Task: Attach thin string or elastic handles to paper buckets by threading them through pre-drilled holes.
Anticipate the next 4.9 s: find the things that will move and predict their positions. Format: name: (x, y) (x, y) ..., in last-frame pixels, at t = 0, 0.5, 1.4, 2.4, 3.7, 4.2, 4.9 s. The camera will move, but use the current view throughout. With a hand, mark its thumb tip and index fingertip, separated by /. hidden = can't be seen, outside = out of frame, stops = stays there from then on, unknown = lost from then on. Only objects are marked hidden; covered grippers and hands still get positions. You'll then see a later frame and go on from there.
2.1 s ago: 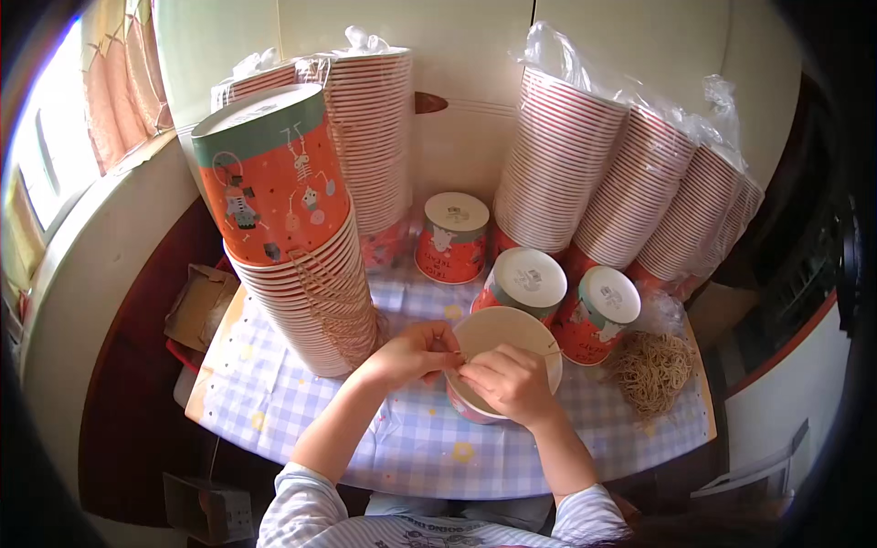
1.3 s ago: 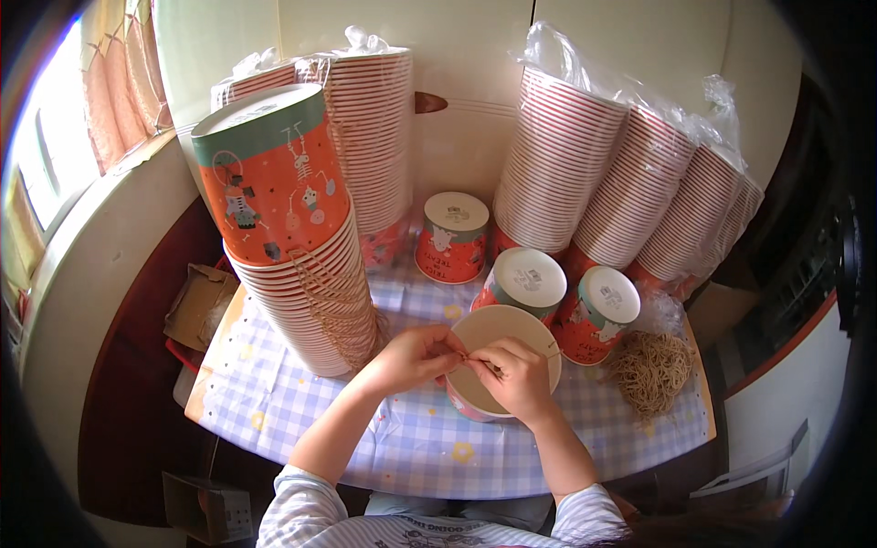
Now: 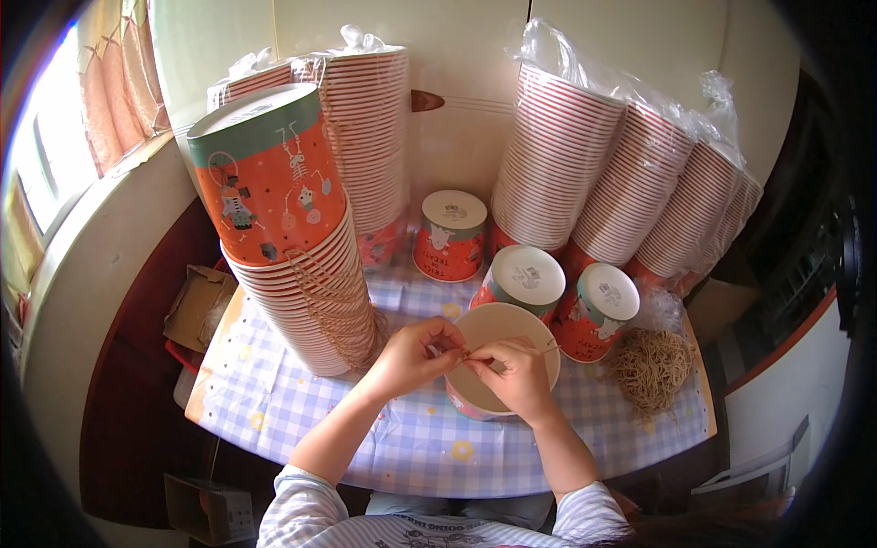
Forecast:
left hand: (457, 356)/(459, 345) (459, 359)/(461, 348) (457, 364)/(461, 354) (459, 368)/(459, 361) (457, 364)/(460, 353) (455, 365)/(453, 359) (439, 343)/(433, 335)

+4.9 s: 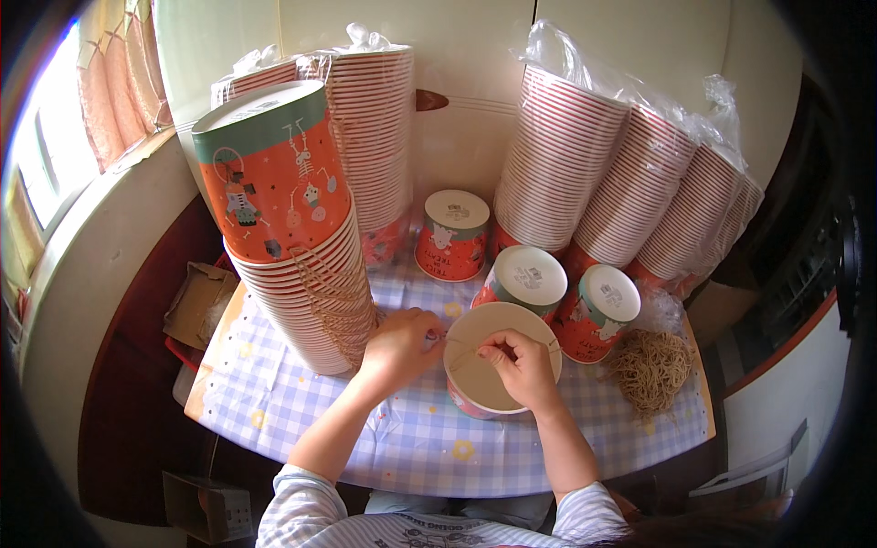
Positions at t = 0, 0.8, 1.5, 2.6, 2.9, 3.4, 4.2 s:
left hand: (442, 342)/(436, 333) (465, 359)/(464, 353) (464, 350)/(457, 346) (456, 354)/(452, 351) (461, 368)/(457, 361) (460, 364)/(460, 357) (456, 351)/(453, 348)

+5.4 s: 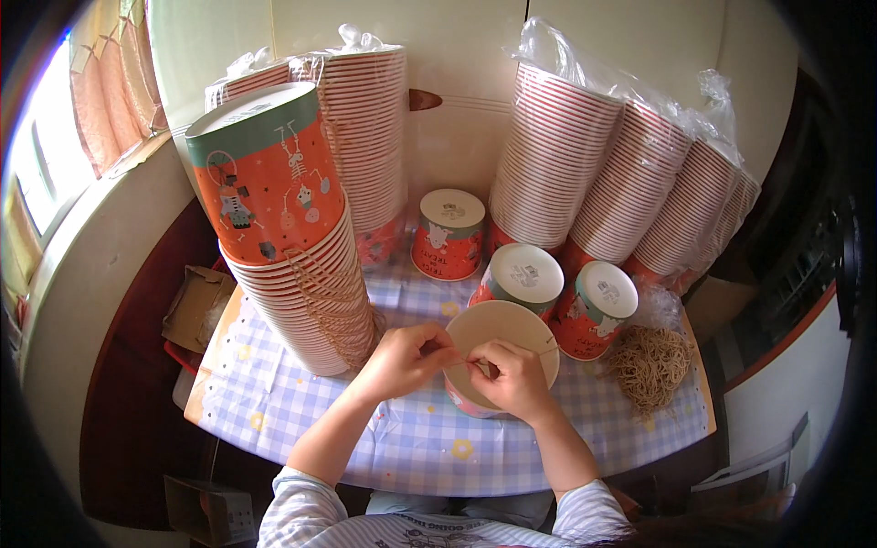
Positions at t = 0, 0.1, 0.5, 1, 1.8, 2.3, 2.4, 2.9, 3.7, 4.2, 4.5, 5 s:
orange paper bucket with green band: (502, 356) (501, 356) (501, 357) (501, 356) (502, 356) (496, 357) (495, 358) (499, 358) (480, 350) (456, 343) stops
thin tan string handle: (465, 360) (464, 357) (467, 352) (467, 354) (476, 356) (482, 352) (486, 348) (469, 380) (434, 394) (433, 399) stops
left hand: (455, 354)/(449, 350) (451, 351)/(445, 349) (451, 349)/(446, 346) (453, 348)/(445, 346) (471, 366)/(468, 353) (456, 362)/(454, 356) (451, 359)/(449, 354) (437, 369)/(436, 361) (432, 416)/(427, 414) (421, 415)/(422, 409) (435, 414)/(438, 407) (424, 396)/(426, 395)
right hand: (470, 367)/(476, 362) (471, 365)/(476, 360) (479, 357)/(481, 352) (481, 353)/(487, 353) (483, 355)/(486, 349) (501, 344)/(519, 328) (515, 339)/(529, 325) (489, 398)/(493, 377) (460, 428)/(462, 421) (447, 426)/(450, 420) (447, 424)/(454, 420) (455, 424)/(457, 424)

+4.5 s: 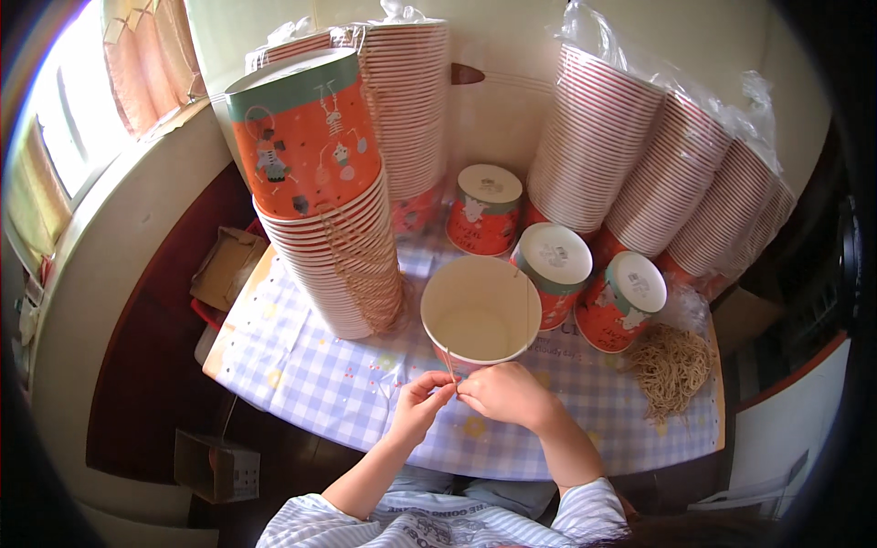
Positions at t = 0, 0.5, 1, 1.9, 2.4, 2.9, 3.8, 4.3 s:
orange paper bucket with green band: (480, 316) (479, 313) (487, 318) (491, 321) (488, 322) (441, 319) (318, 59) (315, 81)
thin tan string handle: (452, 373) (451, 379) (451, 382) (450, 382) (442, 348) (427, 286) hidden hidden
left hand: (451, 387)/(455, 380) (442, 368)/(445, 366) (439, 347)/(442, 350) (427, 339)/(425, 335) (422, 343)/(438, 329) (339, 265)/(342, 266) (271, 101)/(228, 42) (257, 91)/(260, 58)
right hand: (462, 399)/(469, 396) (470, 400)/(471, 400) (478, 410)/(473, 410) (477, 413)/(479, 410) (519, 374)/(519, 353) (551, 349)/(557, 298) outside outside/(366, 24)

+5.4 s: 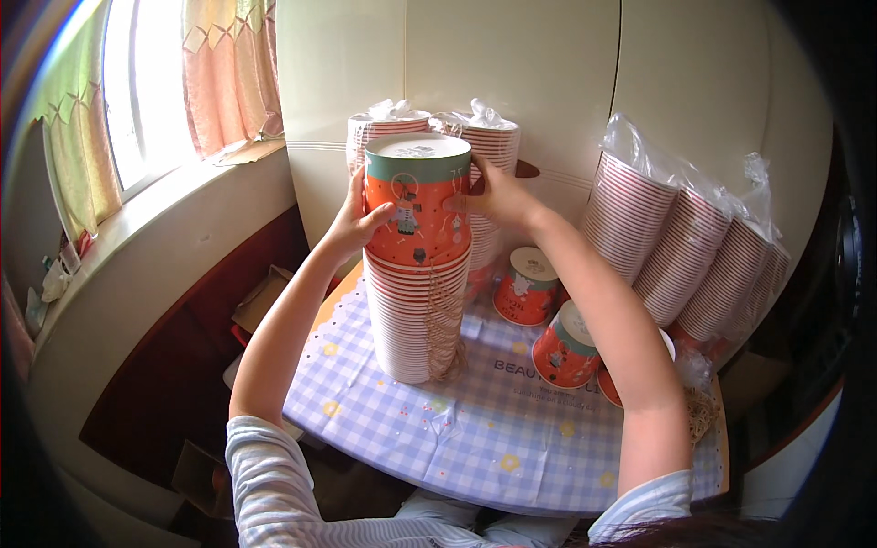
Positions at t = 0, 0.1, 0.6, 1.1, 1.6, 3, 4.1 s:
orange paper bucket with green band: (565, 348) (565, 348) (565, 348) (584, 341) (562, 351) (540, 348) (536, 347)
left hand: (396, 204)/(372, 162) (396, 206)/(371, 162) (390, 209)/(367, 172) (418, 362)/(415, 346) (496, 369)/(497, 353) (485, 370)/(479, 357) (520, 418)/(520, 399)
right hand: (443, 206)/(460, 154) (442, 206)/(459, 152) (471, 243)/(475, 232) (561, 359)/(571, 340) (588, 358)/(590, 350) (551, 394)/(560, 384) (518, 413)/(531, 405)

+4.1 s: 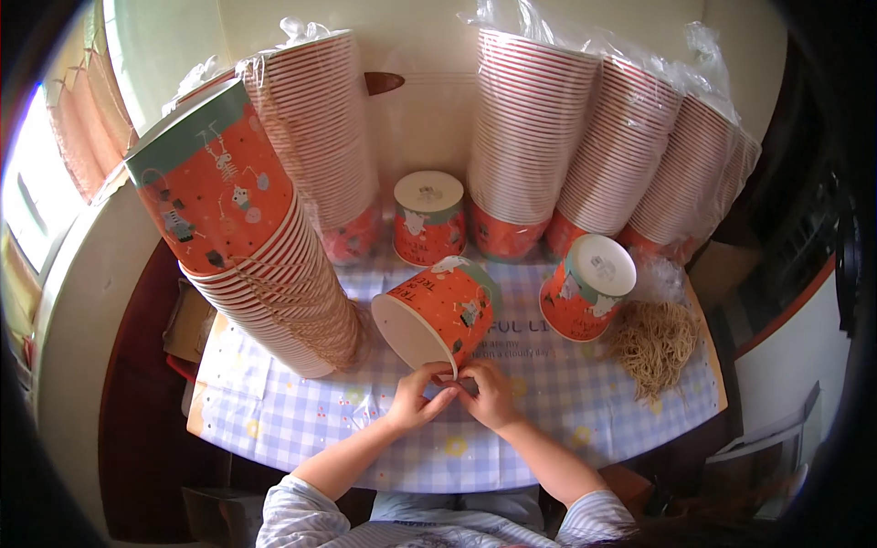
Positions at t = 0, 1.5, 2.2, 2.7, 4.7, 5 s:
left hand: (455, 391)/(449, 367) (452, 387)/(449, 374) (451, 383)/(447, 372) (442, 371)/(437, 364) (449, 374)/(445, 362) (448, 376)/(443, 364)
right hand: (452, 383)/(464, 373) (458, 380)/(462, 373) (467, 374)/(469, 368) (485, 361)/(489, 359) (461, 369)/(464, 364) (462, 370)/(465, 367)

